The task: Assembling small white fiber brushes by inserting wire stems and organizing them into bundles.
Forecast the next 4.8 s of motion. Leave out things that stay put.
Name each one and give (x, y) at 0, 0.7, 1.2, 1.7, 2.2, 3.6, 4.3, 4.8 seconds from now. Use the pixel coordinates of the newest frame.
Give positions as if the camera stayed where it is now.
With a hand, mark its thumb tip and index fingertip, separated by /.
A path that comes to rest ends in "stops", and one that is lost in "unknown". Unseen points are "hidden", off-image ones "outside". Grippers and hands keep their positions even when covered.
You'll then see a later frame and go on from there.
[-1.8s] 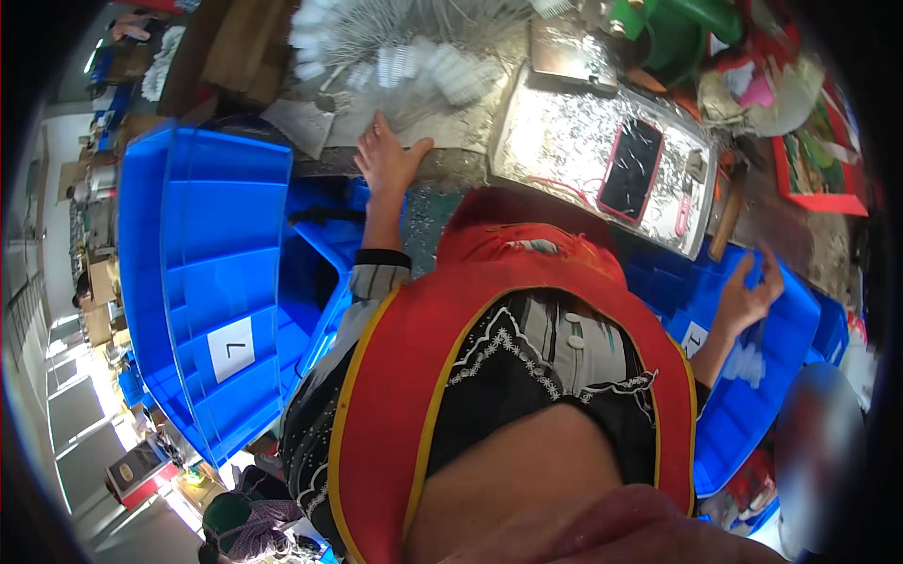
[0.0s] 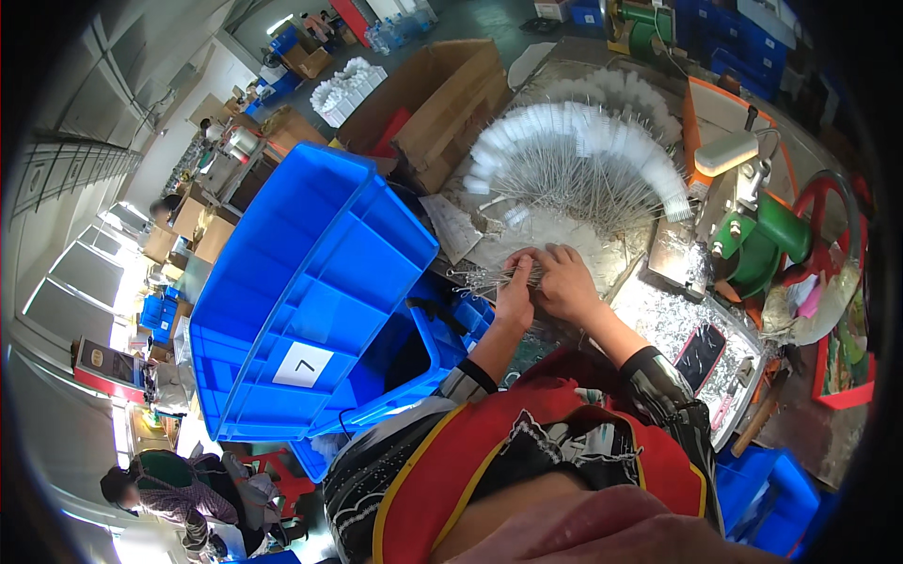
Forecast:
bundle of white wire-stem brushes: (528, 262) (555, 257) (561, 254) (564, 261) (567, 244) (650, 263) stops
red cloth-wrapped press handwheel: (818, 261) (818, 261) (818, 261) (818, 261) (818, 261) (824, 294) stops
left hand: (525, 258)/(527, 249) (583, 241)/(582, 210) (599, 241)/(598, 220) (600, 255)/(601, 246) (572, 220)/(573, 218) (650, 225)/(654, 220) stops
right hand: (541, 287)/(541, 269) (543, 207)/(545, 197) (564, 204)/(573, 205) (592, 220)/(590, 213) (725, 310)/(722, 304) (813, 299)/(808, 319) (826, 293)/(818, 297) (830, 283)/(826, 301)

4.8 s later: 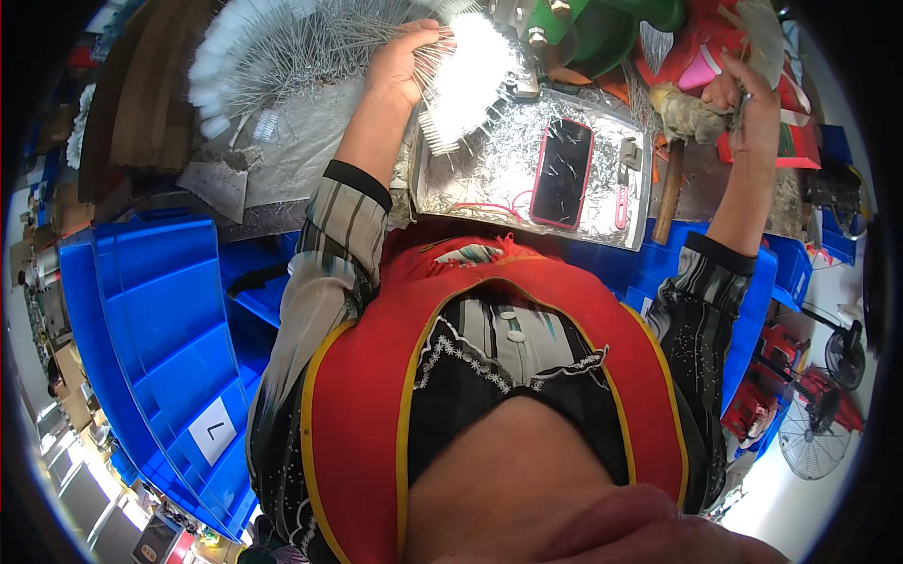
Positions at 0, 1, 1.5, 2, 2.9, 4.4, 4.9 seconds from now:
left hand: (435, 34)/(433, 25) (429, 39)/(420, 28) (437, 33)/(423, 19) (437, 34)/(421, 22) (432, 29)/(426, 22) (426, 34)/(426, 29) (416, 40)/(413, 28)
right hand: (730, 58)/(730, 78) (721, 67)/(716, 86) (700, 80)/(699, 98) (722, 61)/(720, 78) (696, 80)/(694, 99) (727, 58)/(724, 75) (706, 70)/(703, 91)

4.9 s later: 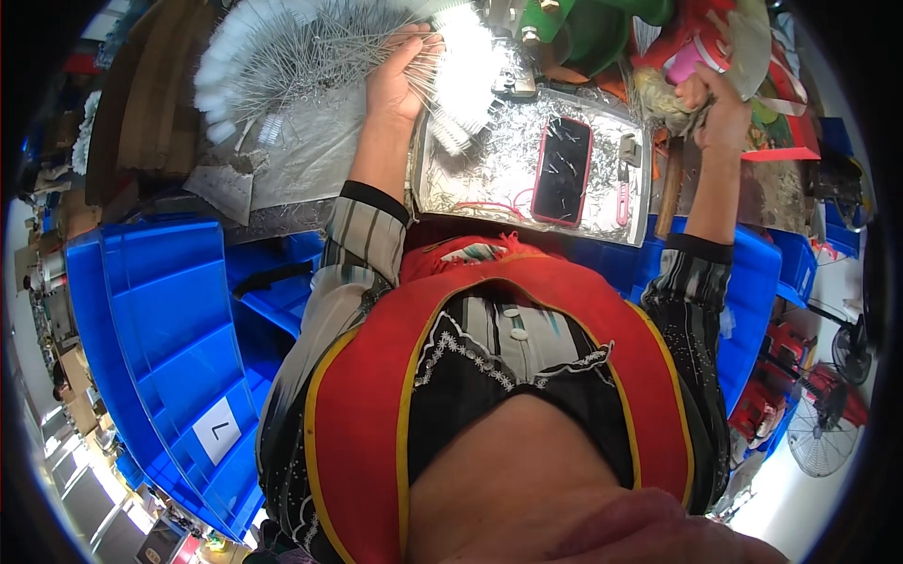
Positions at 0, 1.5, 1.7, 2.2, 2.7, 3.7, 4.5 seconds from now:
left hand: (416, 43)/(414, 32) (428, 29)/(421, 20) (442, 30)/(436, 23) (413, 45)/(415, 30) (419, 49)/(422, 27) (421, 43)/(426, 25) (415, 35)/(405, 24)
right hand: (700, 65)/(698, 85) (706, 59)/(703, 76) (687, 76)/(683, 93) (707, 58)/(713, 88) (704, 63)/(708, 93) (709, 48)/(720, 79) (721, 36)/(736, 69)

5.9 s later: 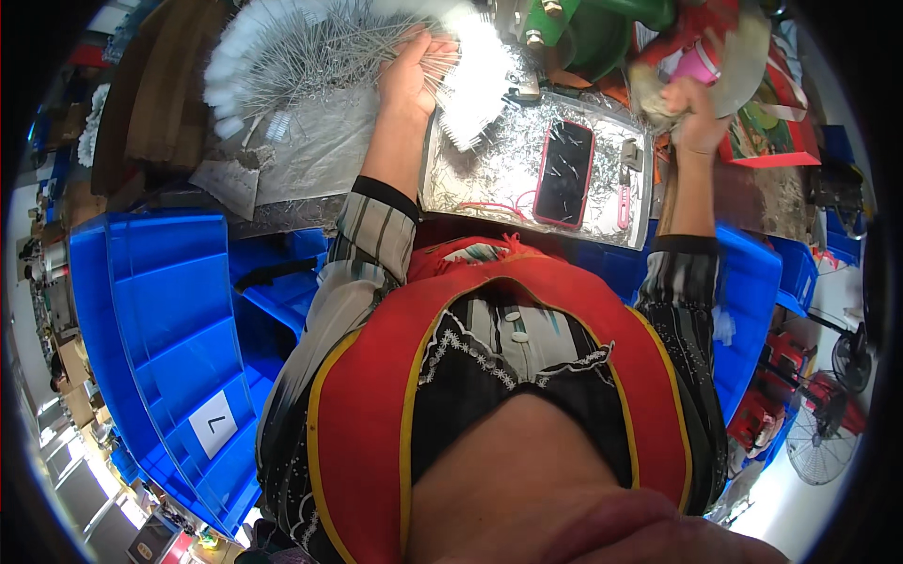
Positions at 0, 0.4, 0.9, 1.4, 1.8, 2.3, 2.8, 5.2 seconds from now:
left hand: (420, 36)/(418, 29) (414, 35)/(413, 28) (431, 39)/(435, 41) (425, 43)/(422, 40) (426, 40)/(423, 38) (434, 47)/(432, 47) (433, 42)/(431, 43) (430, 42)/(430, 33)
right hand: (689, 71)/(681, 81) (709, 52)/(705, 67) (694, 69)/(699, 93) (701, 62)/(702, 83) (713, 44)/(715, 65) (690, 71)/(694, 90) (702, 60)/(703, 80) (709, 46)/(716, 73)

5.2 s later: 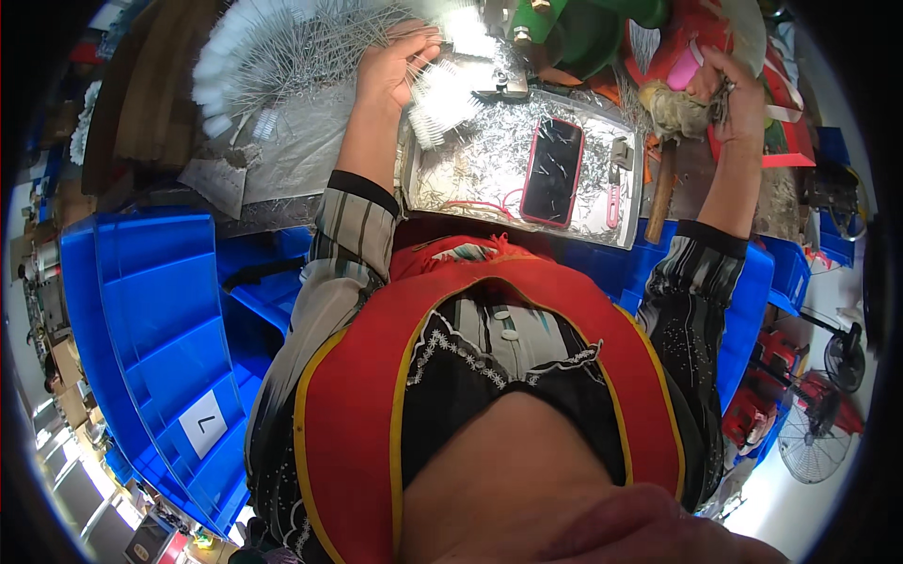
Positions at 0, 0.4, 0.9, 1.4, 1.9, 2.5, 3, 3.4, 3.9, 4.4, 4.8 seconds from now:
bundle of white wire-stem brushes: (447, 76) (446, 73) (448, 73) (447, 75) (452, 69) (452, 71) (447, 72) (459, 69) (456, 55) (458, 61) (464, 60)
red cloth-wrapped press handwheel: (700, 59) (698, 56) (697, 58) (696, 57) (696, 58) (698, 55) (694, 56) (699, 40) (695, 37) (698, 57) (701, 56)
left hand: (423, 37)/(422, 28) (422, 32)/(422, 27) (423, 31)/(425, 31) (419, 34)/(417, 32) (399, 24)/(396, 22) (407, 23)/(403, 19) (402, 21)/(402, 20) (430, 36)/(425, 27) (417, 25)/(408, 18) (423, 26)/(407, 16) (431, 25)/(414, 14)
right hand: (710, 50)/(715, 77) (686, 74)/(685, 91) (698, 62)/(704, 91) (699, 67)/(694, 81) (702, 60)/(701, 80) (715, 47)/(717, 70) (682, 77)/(683, 99) (683, 79)/(680, 88) (682, 83)/(681, 94) (701, 66)/(701, 81) (713, 48)/(715, 72)

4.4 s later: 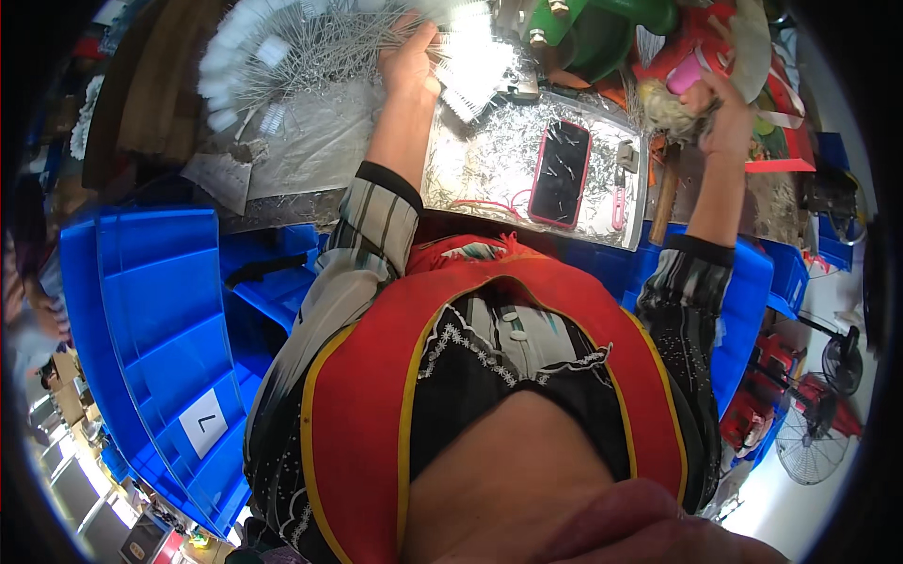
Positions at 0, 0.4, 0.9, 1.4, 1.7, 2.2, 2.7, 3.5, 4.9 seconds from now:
bundle of white wire-stem brushes: (467, 62) (473, 62) (472, 69) (480, 62) (476, 65) (478, 63) (488, 57) (473, 62) (480, 64)
left hand: (433, 27)/(417, 16) (441, 26)/(424, 15) (443, 29)/(432, 15) (451, 22)/(449, 24) (448, 24)/(446, 24) (448, 29)/(431, 17) (454, 27)/(438, 16) (439, 27)/(429, 20) (451, 24)/(445, 19)
right hand: (705, 70)/(705, 85) (717, 53)/(719, 77) (690, 79)/(691, 101) (707, 70)/(698, 77) (705, 65)/(697, 73) (713, 60)/(705, 72) (705, 79)/(701, 79) (704, 66)/(697, 77) (708, 66)/(705, 79)

